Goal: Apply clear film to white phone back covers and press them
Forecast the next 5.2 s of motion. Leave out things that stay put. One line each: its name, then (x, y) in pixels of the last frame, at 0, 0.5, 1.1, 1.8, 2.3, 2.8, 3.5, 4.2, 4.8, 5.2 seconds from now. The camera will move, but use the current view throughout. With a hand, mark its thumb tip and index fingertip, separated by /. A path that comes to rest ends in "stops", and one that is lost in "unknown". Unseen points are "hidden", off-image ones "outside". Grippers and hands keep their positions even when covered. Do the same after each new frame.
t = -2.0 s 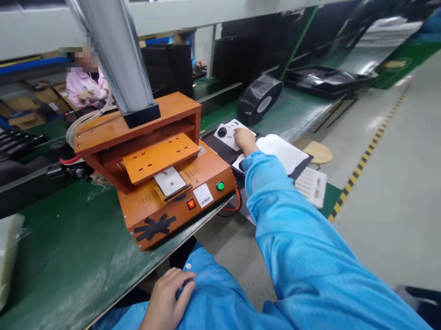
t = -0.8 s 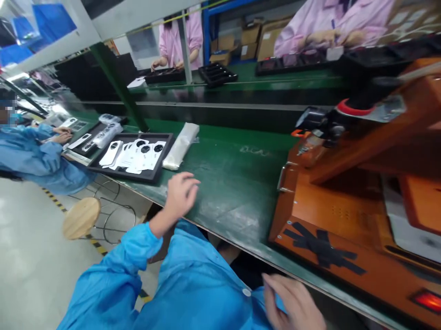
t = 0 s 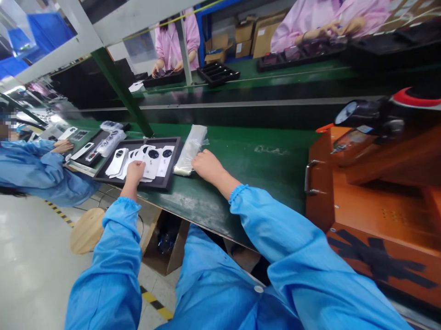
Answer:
white phone back cover: (138, 161) (219, 196) (228, 195) (228, 195) (228, 195) (227, 199) stops
clear film backing sheet: hidden (261, 189) (266, 212) (273, 210) (272, 213) (268, 216) stops
small clear film piece: hidden hidden hidden hidden (295, 257) (252, 196) (226, 186) stops
left hand: (148, 162)/(143, 162) (208, 199)/(209, 189) (262, 231)/(269, 217) (262, 224)/(263, 230) (278, 269)/(276, 225) (235, 215)/(235, 219) (227, 215)/(222, 198) stops
right hand: (195, 164)/(195, 168) (269, 229)/(256, 221) (313, 266)/(313, 239) (274, 231)/(268, 225) (302, 262)/(297, 259) (256, 211)/(249, 200) (232, 183)/(237, 191) (230, 184)/(234, 190) (228, 185)/(233, 189) (232, 181)/(236, 176)

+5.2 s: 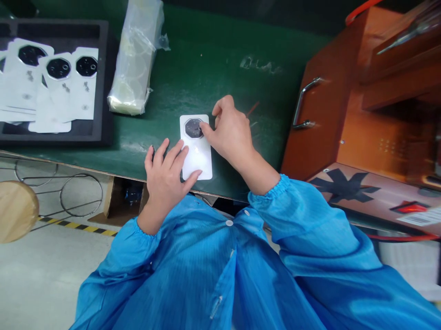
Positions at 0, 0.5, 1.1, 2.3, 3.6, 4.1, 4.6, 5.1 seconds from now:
white phone back cover: hidden hidden hidden hidden hidden (292, 176) (236, 160) (304, 183)
white phone back cover: (196, 147) (191, 160) outside outside outside outside outside outside
left hand: (201, 170)/(192, 149) (177, 161)/(177, 142) outside/(440, 172) outside/(433, 151) unknown
right hand: (202, 120)/(208, 111) (199, 191)/(192, 176) outside unknown

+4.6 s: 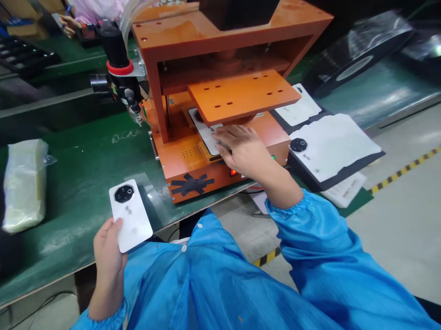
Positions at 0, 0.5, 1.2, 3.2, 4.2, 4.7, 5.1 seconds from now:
white phone back cover: (130, 214) (166, 206) hidden hidden hidden hidden hidden
white phone back cover: hidden hidden hidden outside (57, 225) (94, 213) (94, 213)
left hand: (124, 218)/(122, 216) (162, 223)/(166, 227) (189, 207)/(186, 216) (11, 235)/outside unknown
right hand: (217, 143)/(210, 136) (235, 197)/(229, 194) (274, 174)/(266, 158) (200, 242)/(196, 252) (179, 237)/(169, 240) (163, 226)/(155, 223) (145, 199)/(140, 199)

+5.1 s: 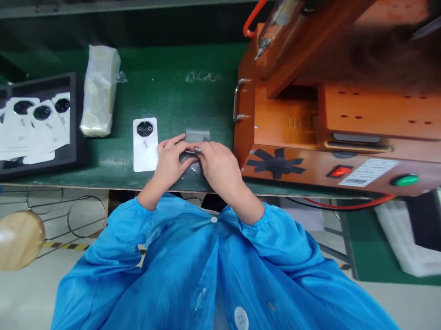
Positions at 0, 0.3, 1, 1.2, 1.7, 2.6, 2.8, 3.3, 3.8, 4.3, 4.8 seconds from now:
white phone back cover: (145, 144) (145, 144) (145, 144) (145, 144) (147, 147) (163, 162) (163, 162) (163, 162) (162, 162) (161, 162) (154, 161)
clear film backing sheet: (197, 147) (194, 146) (184, 154) (169, 159) stops
small clear film piece: hidden hidden (201, 148) (186, 153) (155, 163) (150, 147) (150, 147) (152, 146) (153, 147) (152, 147) hidden
left hand: (193, 157)/(195, 153) (195, 159)/(197, 158) (171, 177)/(182, 145) (172, 165)/(173, 150) (136, 152)/(143, 158) (165, 186)/(157, 169) (165, 186)/(156, 169) (165, 185)/(155, 168) (165, 186)/(155, 170) (164, 185)/(154, 169) (142, 188)/(138, 168)
right hand: (203, 151)/(194, 149) (202, 157)/(199, 159) (210, 147)/(206, 149) (197, 153)/(193, 157) (152, 151)/(163, 160) (151, 142)/(155, 146) (153, 142)/(157, 147) (158, 141)/(160, 147) (160, 141)/(161, 146) (161, 142)/(160, 147) (152, 179)/(150, 164)

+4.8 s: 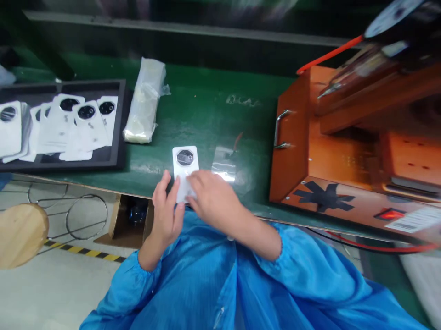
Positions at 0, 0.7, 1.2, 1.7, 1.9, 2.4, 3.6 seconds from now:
white phone back cover: hidden hidden outside (420, 209) (365, 226) (270, 223) (325, 241)
white phone back cover: (186, 171) outside outside outside (421, 151) (404, 139) (379, 153)
left hand: (181, 200)/(178, 178) (383, 185)/(354, 167) outside unknown
right hand: (189, 192)/(187, 176) outside outside outside/(427, 183) outside/(418, 175) (426, 180)/(408, 151) (397, 114)/(399, 107)

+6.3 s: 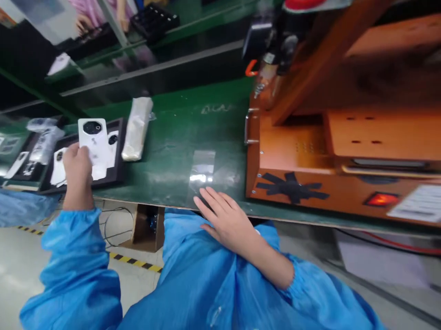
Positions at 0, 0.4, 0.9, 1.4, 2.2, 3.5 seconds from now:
clear film backing sheet: (203, 171) (203, 171) (218, 170) (211, 172) (209, 167) (200, 195)
right hand: (202, 220)/(196, 202) (232, 222)/(221, 213) (235, 223)/(226, 220) (217, 184)/(210, 173) (215, 185)/(206, 178) (178, 168)/(181, 173)

